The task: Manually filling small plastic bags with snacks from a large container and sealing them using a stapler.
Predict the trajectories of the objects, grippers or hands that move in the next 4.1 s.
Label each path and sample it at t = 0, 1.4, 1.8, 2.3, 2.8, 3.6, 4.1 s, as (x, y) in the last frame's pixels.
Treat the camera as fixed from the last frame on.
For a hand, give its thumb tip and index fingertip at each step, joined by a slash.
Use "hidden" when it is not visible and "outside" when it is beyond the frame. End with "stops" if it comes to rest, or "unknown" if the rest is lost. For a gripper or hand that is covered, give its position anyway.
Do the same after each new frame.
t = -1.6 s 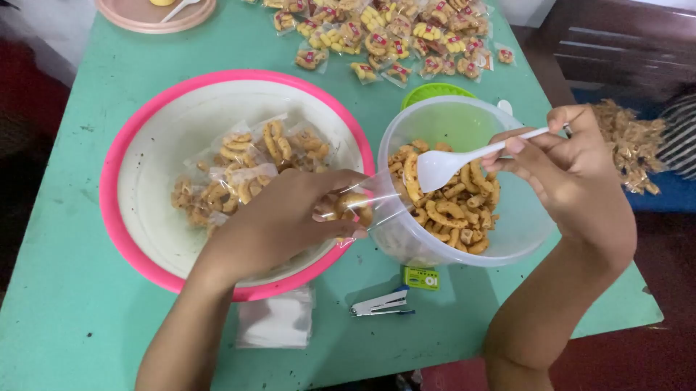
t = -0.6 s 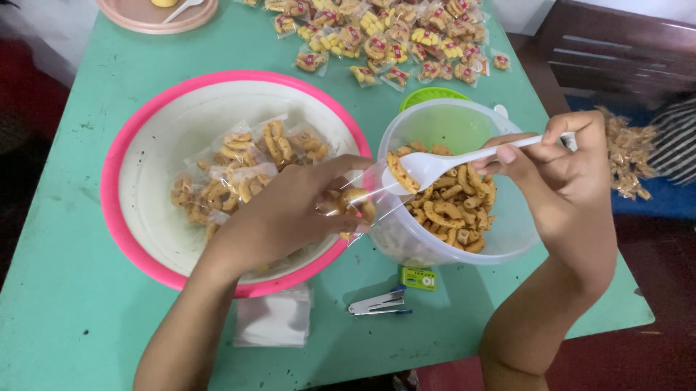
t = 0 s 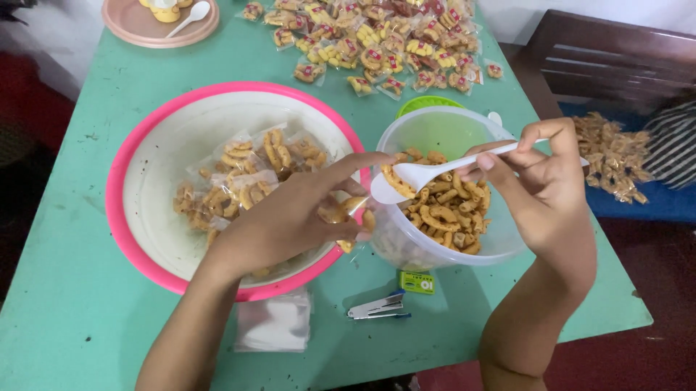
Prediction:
white plastic spoon: (451, 165) (437, 170) (443, 162) (452, 153) (465, 160) (421, 193) (420, 230)
small clear bag of snacks: (359, 217) (355, 218) (362, 208) (368, 200) (371, 198) (365, 185) (365, 174)
left hand: (368, 228)/(397, 160) (370, 233)/(387, 161) (371, 227)/(390, 156) (374, 199)/(370, 149) (375, 195)/(391, 165) (367, 180)/(372, 142) (366, 179)/(371, 140)
right hand: (489, 160)/(521, 156) (475, 161)/(499, 142) (485, 157)/(520, 138) (507, 154)/(559, 158) (531, 168)/(518, 158) (435, 202)/(424, 191) (433, 192)/(418, 165)

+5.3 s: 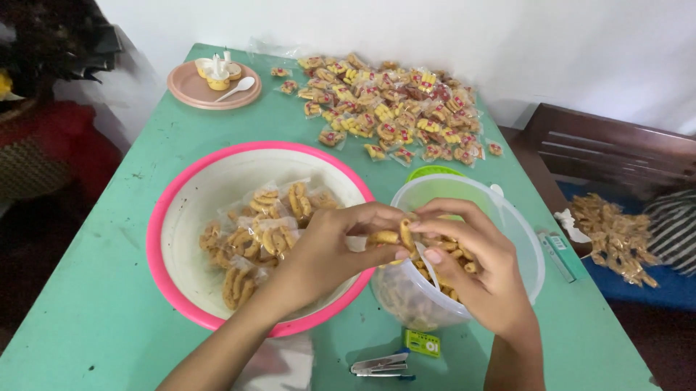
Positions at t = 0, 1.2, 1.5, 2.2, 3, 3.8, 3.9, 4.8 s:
small clear bag of snacks: (391, 239) (400, 263) (401, 260) (411, 253) (416, 248) (416, 268) stops
left hand: (410, 252)/(419, 230) (408, 233)/(419, 231) (410, 235)/(419, 223) (418, 247)/(420, 196) (419, 262)/(415, 214) (409, 235)/(420, 223) (406, 234)/(421, 221) (413, 250)/(415, 198)
right hand: (430, 248)/(412, 227) (428, 245)/(448, 216) (426, 243)/(443, 211) (435, 238)/(435, 231) (434, 250)/(456, 226) (439, 243)/(438, 220) (444, 248)/(436, 231) (437, 260)/(462, 230)

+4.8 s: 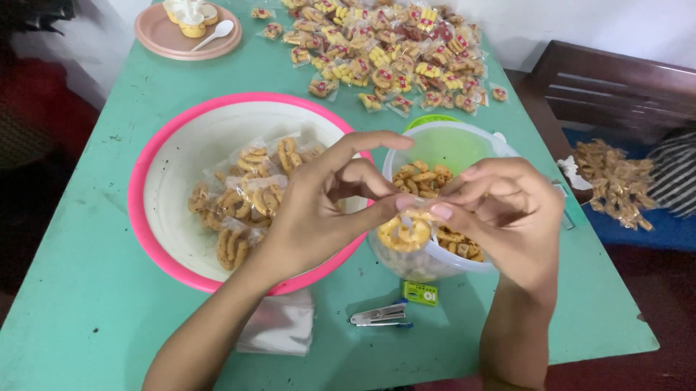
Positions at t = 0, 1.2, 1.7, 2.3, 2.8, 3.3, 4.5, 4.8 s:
small clear bag of snacks: (407, 225) (414, 219) (412, 211) (406, 209) (407, 174) (420, 200) (425, 195) (420, 216)
blue and silver stapler: (381, 316) (381, 316) (381, 316) (377, 307) (582, 266) (551, 245) (533, 224) (532, 206)
left hand: (408, 203)/(410, 144) (417, 205)/(427, 196) (413, 192)/(417, 187) (403, 193)/(408, 183) (400, 186)/(398, 186) (441, 270)/(447, 251) (446, 283)/(447, 271) (431, 266)/(447, 265)
right hand: (435, 212)/(462, 179) (437, 223)/(456, 188) (394, 357)/(378, 325) (377, 324)/(378, 314) (665, 306)/(557, 261) (627, 257)/(560, 255) (642, 212)/(540, 241) (662, 223)/(558, 227)

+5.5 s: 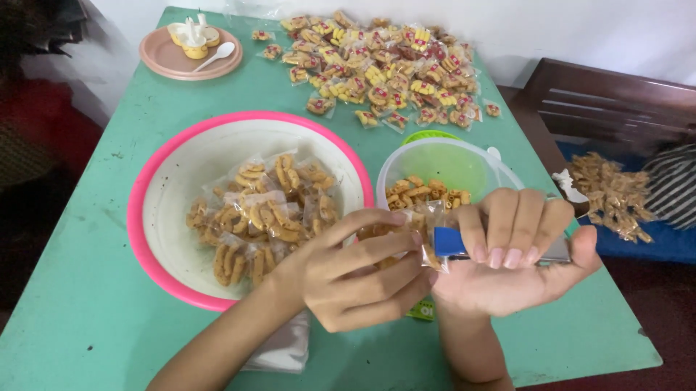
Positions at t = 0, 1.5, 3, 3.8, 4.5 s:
small clear bag of snacks: (402, 236) (415, 230) (326, 293) (294, 231) (253, 215)
blue and silver stapler: (500, 245) (614, 262) (368, 334) (375, 338) (375, 338)
left hand: (415, 282)/(428, 277) (424, 274)/(410, 282) (314, 312)/(299, 287) (335, 321)/(342, 295) (363, 334)/(374, 329)
right hand: (586, 235)/(530, 266) outside/(689, 264) (365, 318)/(373, 304) (285, 265)/(286, 236) (251, 242)/(239, 216)

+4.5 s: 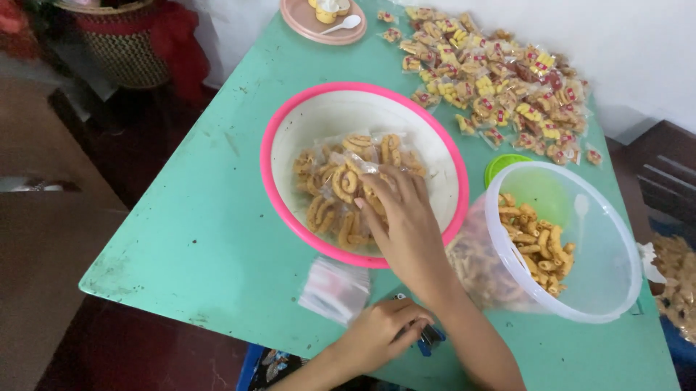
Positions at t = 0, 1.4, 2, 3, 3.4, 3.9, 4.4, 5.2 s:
small empty clear bag: hidden (330, 278) (370, 293) (600, 228) (575, 215) (547, 217) (541, 213) (551, 230)
left hand: (421, 322)/(431, 321) (420, 328)/(404, 331) (440, 330)/(427, 335) (577, 214)/(571, 211) (556, 213)/(555, 210) (545, 223)/(536, 200) (533, 217)/(536, 205) (548, 251)/(562, 229)
right hand: (363, 204)/(361, 177) (350, 303)/(338, 290) (400, 309)/(375, 293) outside/(612, 209) (586, 231)/(594, 208) (554, 234)/(579, 214) (549, 246)/(556, 231) (555, 247)/(534, 233)

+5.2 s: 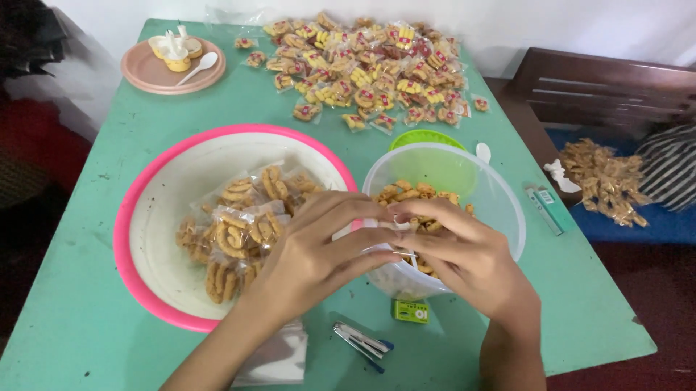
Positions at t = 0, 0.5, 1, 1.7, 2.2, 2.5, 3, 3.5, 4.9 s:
white plastic spoon: (413, 258) (413, 258) (413, 258) (413, 258) (413, 258) (413, 258) (413, 258) (406, 227) (421, 216)
small empty clear bag: (396, 232) (396, 239) (396, 239) (386, 252) (387, 246) (381, 248) (380, 247) (383, 237) (385, 233)
left hand: (399, 256)/(398, 232) (390, 256)/(417, 227) (382, 262)/(415, 223) (373, 263)/(400, 230) (376, 262)/(399, 224) (376, 261)/(396, 230) (371, 257)/(394, 221) (363, 250)/(380, 214) (365, 250)/(385, 216)
right hand: (414, 242)/(389, 237) (405, 255)/(395, 234) (419, 239)/(392, 243) (409, 256)/(385, 248) (390, 251)/(391, 248) (395, 250)/(381, 242) (424, 262)/(406, 250) (410, 240)/(399, 237) (460, 220)/(427, 227)

